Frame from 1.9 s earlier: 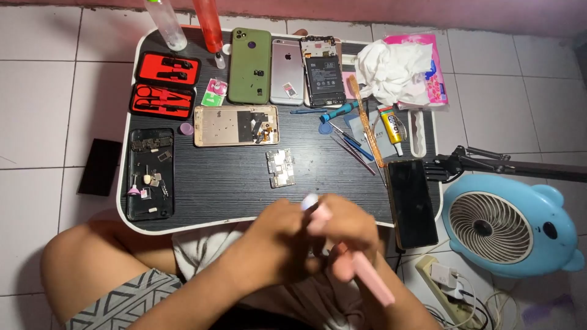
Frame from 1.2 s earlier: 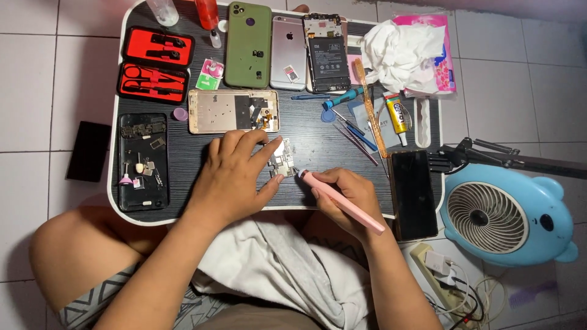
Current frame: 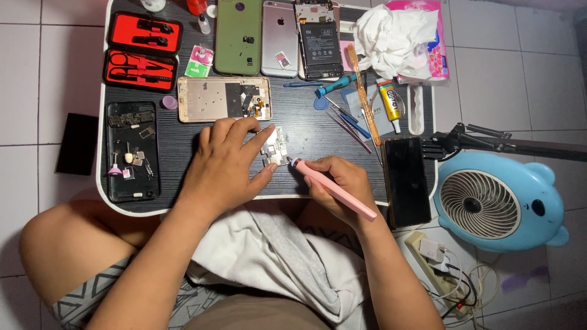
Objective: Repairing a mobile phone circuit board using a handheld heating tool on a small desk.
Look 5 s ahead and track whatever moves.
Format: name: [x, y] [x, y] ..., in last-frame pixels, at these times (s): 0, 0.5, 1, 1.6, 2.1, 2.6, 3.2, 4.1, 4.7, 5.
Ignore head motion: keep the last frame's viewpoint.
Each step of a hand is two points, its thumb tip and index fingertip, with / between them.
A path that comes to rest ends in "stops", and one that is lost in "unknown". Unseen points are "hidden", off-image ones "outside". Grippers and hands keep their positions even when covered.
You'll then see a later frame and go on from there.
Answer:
pink handheld heating pen: [334, 188] [333, 187] [334, 186] [341, 167] stops
right hand: [308, 180]/[308, 168] [308, 179]/[308, 167] [308, 179]/[308, 166] [303, 163]/[305, 157] stops

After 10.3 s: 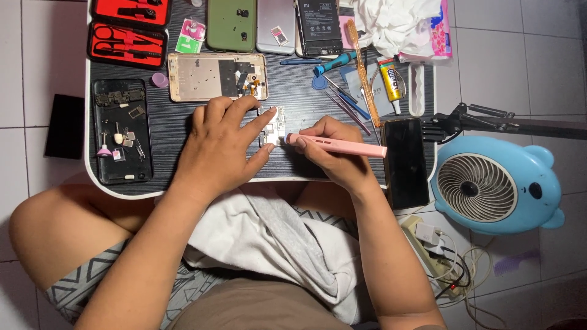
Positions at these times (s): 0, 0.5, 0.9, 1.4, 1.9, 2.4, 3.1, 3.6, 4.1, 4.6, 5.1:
pink handheld heating pen: [337, 145] [329, 143] [322, 160] [320, 159] [320, 159] [320, 157] stops
left hand: [268, 144]/[271, 117] [267, 146]/[266, 113] [268, 145]/[264, 110] [268, 145]/[263, 112] [267, 145]/[263, 110] [268, 145]/[264, 111] [268, 145]/[264, 111] [268, 144]/[264, 110] [266, 143]/[264, 107] stops
right hand: [298, 142]/[301, 136] [291, 130]/[295, 121] [291, 139]/[295, 134] [290, 139]/[295, 136] [289, 139]/[294, 134] [289, 138]/[294, 133] stops

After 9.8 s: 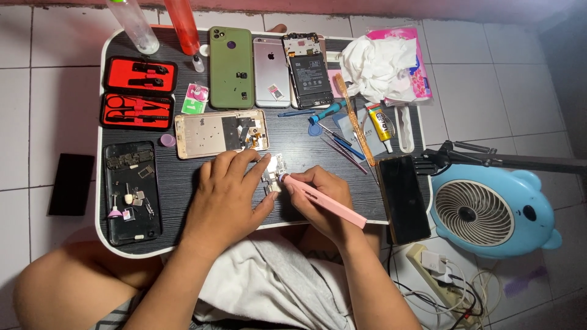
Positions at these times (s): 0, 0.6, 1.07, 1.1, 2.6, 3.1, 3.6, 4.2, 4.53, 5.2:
pink handheld heating pen: [324, 200] [326, 201] [326, 200] [326, 200] [367, 204] [358, 199] [358, 195] stops
small phone circuit board: [273, 173] [273, 173] [274, 173] [274, 173] [300, 172] [314, 160] stops
left hand: [271, 195]/[268, 159] [271, 194]/[269, 158] [271, 194]/[268, 158] [271, 194]/[268, 158] [299, 187]/[297, 154] [315, 173]/[313, 142] stops
right hand: [288, 186]/[291, 177] [290, 185]/[292, 176] [290, 186]/[293, 177] [290, 186]/[292, 178] [338, 177]/[341, 171] [332, 180]/[334, 171] [331, 176]/[333, 168] stops

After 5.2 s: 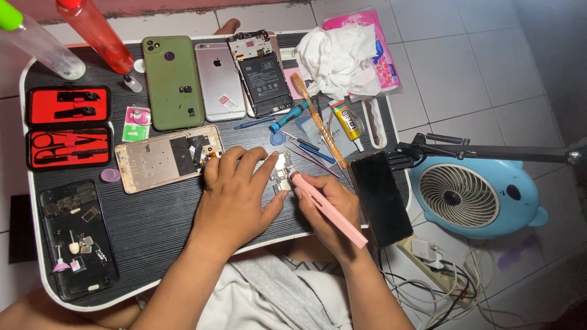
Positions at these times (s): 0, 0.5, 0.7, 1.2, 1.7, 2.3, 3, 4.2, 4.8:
pink handheld heating pen: [328, 210] [330, 211] [353, 208] [353, 229] [302, 280] [244, 269] [242, 276] [298, 208] [322, 121]
orange toothbrush: [318, 120] [318, 120] [318, 120] [318, 120] [318, 120] [316, 116] [312, 152] [323, 181] [316, 94]
left hand: [283, 190]/[276, 155] [282, 192]/[275, 157] [280, 190]/[274, 156] [278, 195]/[270, 160] [275, 260]/[285, 226] [244, 249]/[244, 221] [246, 249]/[245, 202] [287, 180]/[289, 158] [273, 191]/[268, 152]
right hand: [299, 191]/[302, 180] [299, 193]/[303, 180] [325, 190]/[328, 178] [349, 232]/[328, 194] [284, 285]/[285, 256] [329, 173]/[327, 159] [335, 184]/[333, 172] [296, 234]/[319, 237] [329, 135]/[334, 144]

